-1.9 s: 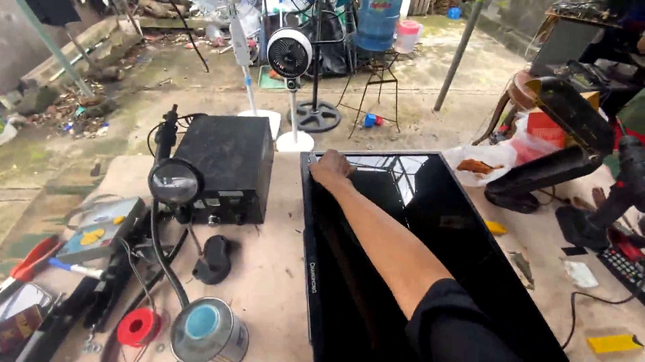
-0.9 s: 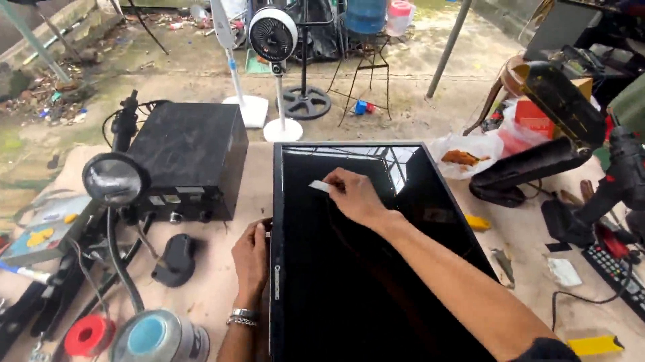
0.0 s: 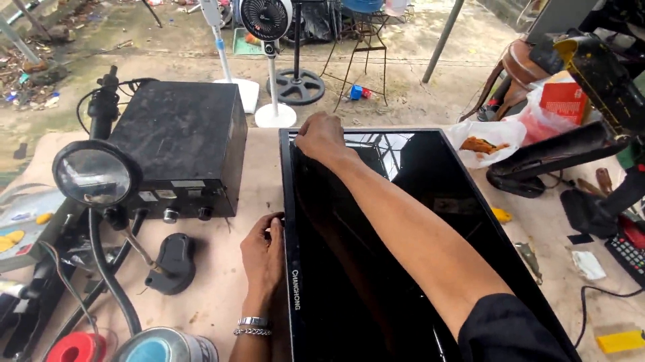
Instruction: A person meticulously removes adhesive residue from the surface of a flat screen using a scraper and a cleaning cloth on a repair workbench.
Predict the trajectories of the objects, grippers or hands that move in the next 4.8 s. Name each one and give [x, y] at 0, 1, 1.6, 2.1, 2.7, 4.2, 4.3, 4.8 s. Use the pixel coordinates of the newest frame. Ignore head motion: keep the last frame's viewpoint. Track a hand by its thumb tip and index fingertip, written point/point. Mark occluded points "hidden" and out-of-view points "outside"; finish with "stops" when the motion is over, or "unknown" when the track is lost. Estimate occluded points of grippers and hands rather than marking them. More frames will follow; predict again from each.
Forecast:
small metal scraper blade: hidden [308, 158] [304, 165] [303, 173] [307, 184] [305, 171] [304, 172] [300, 176]
right hand: [300, 137]/[299, 136] [298, 146]/[297, 142] [294, 151]/[294, 146] [295, 159]/[293, 154] [299, 171]/[296, 164] [297, 158]/[299, 150] [297, 160]/[298, 153] [294, 164]/[295, 155]

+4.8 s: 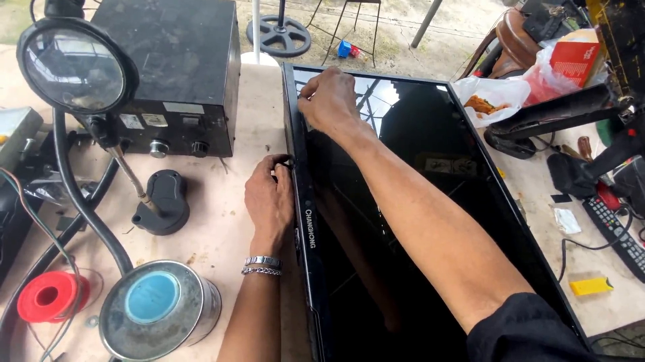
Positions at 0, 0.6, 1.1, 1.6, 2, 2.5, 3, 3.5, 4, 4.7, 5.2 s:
black Changhong flat-screen TV: [409, 204] [409, 204] [409, 204] [409, 204] [409, 204] [409, 204] [409, 204] [409, 204] [409, 204] [409, 204] [416, 221]
small metal scraper blade: [307, 118] [312, 131] [317, 147] [319, 165] [321, 188] [369, 215] [332, 209] [326, 207] [325, 221] [338, 267] [599, 303]
right hand: [302, 103]/[304, 93] [302, 112]/[307, 110] [312, 129]/[311, 119] [310, 143]/[310, 132] [315, 161]/[312, 152] [368, 203]/[360, 188] [333, 198]/[329, 184] [327, 200]/[324, 190] [325, 207]/[322, 195] [334, 245]/[328, 235] [598, 323]/[598, 304]

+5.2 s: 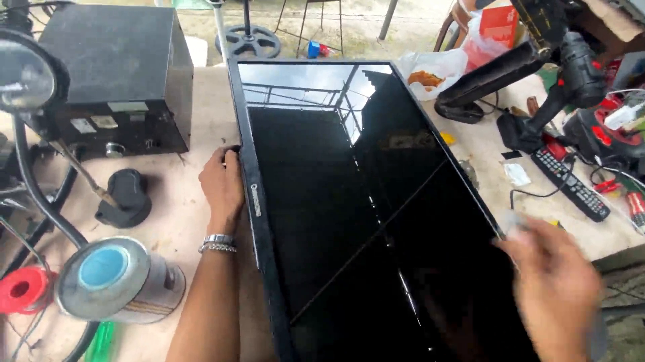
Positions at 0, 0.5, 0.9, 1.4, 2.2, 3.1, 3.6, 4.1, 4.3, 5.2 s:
black Changhong flat-screen TV: [355, 184] [360, 195] [401, 198] [406, 184] [390, 187] stops
small metal scraper blade: [511, 224] [563, 288] [528, 258] [480, 216] [324, 190] [315, 189] [325, 205] [334, 222] [342, 233] [288, 114]
left hand: [227, 149]/[240, 151] [246, 153]/[250, 161] [292, 182]/[285, 164] [250, 154]/[240, 146] [253, 131]/[239, 114] [255, 130]/[243, 111] [254, 130]/[241, 115] [254, 132]/[241, 115] [255, 132]/[243, 115] [255, 124]/[237, 110]
right hand: [511, 241]/[512, 226] [571, 293]/[566, 284] [583, 255]/[607, 236] [501, 228]/[490, 214] [323, 195]/[320, 180] [315, 198]/[311, 184] [316, 203]/[313, 199] [338, 236]/[334, 223] [347, 253]/[342, 235] [289, 111]/[281, 104]

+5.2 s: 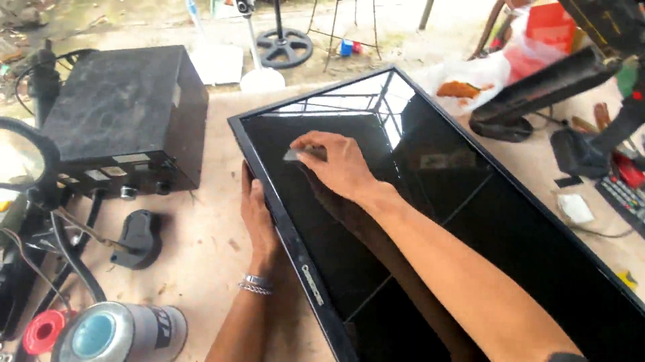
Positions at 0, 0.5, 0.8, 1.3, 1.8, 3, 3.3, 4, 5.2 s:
small metal scraper blade: [299, 155] [266, 136] [267, 141] [270, 150] [287, 177] [308, 180] [284, 168] [271, 158] [289, 187]
right hand: [300, 152]/[293, 143] [264, 131]/[258, 126] [266, 134]/[258, 130] [272, 142]/[264, 140] [292, 173]/[282, 170] [315, 173]/[309, 169] [294, 167]/[285, 161] [281, 155]/[270, 157] [297, 189]/[288, 189]

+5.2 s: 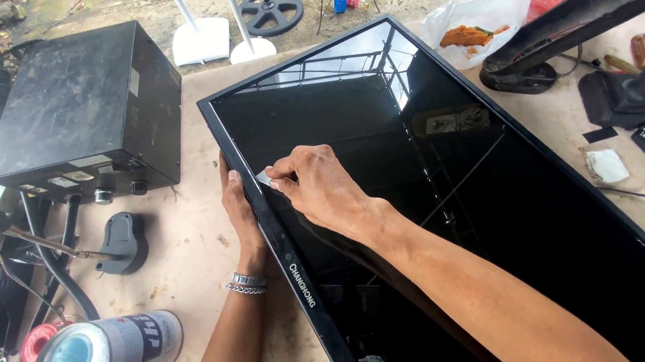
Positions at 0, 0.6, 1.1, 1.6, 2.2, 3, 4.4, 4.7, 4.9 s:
small metal scraper blade: [266, 178] [275, 196] [288, 203] [267, 186] [257, 175] hidden [273, 204] [279, 216] [277, 213]
right hand: [276, 179]/[266, 179] [287, 203]/[276, 195] [294, 201]/[286, 193] [270, 190]/[263, 176] [261, 181]/[255, 169] [268, 200]/[261, 192] [278, 200]/[272, 190] stops

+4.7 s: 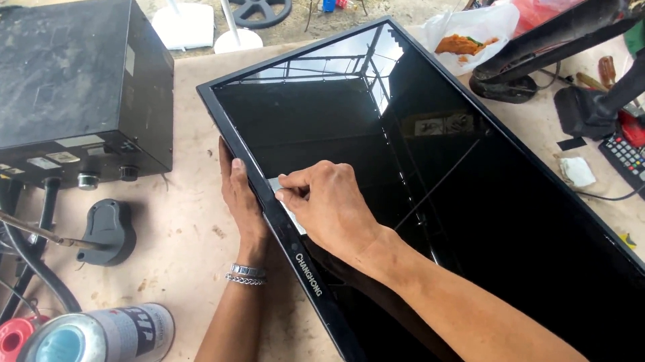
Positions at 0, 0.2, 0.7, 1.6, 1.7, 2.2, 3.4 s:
small metal scraper blade: [287, 205] [286, 202] [291, 204] [291, 196] [292, 194] [288, 197] [294, 182]
left hand: [233, 158]/[216, 133] [235, 157]/[219, 132] [235, 156]/[217, 131] [237, 157]/[220, 133] [238, 157]/[219, 133] [237, 157]/[219, 131] [269, 183]/[268, 162]
right hand: [286, 192]/[278, 184] [286, 187]/[280, 180] [289, 188]/[283, 182] [279, 183]/[279, 176] [278, 181]/[279, 174] [283, 180]/[281, 172] [282, 168]/[282, 165]

